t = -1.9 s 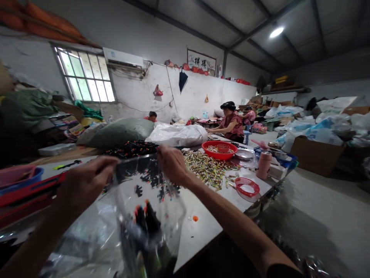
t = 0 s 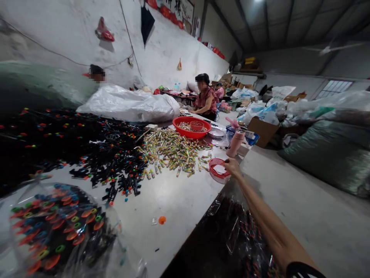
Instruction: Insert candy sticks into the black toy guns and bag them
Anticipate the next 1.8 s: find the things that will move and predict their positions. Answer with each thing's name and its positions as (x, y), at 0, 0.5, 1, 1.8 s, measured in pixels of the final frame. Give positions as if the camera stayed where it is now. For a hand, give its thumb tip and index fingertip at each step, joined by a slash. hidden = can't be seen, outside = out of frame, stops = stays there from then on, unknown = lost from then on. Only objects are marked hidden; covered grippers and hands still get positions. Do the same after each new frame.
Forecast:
clear plastic bag of black toy guns: (61, 228) (61, 228) (83, 226) (105, 211)
small white paper label: hidden (217, 169) outside hidden
right hand: (225, 164)/(225, 162) (217, 165)/(219, 164) outside outside

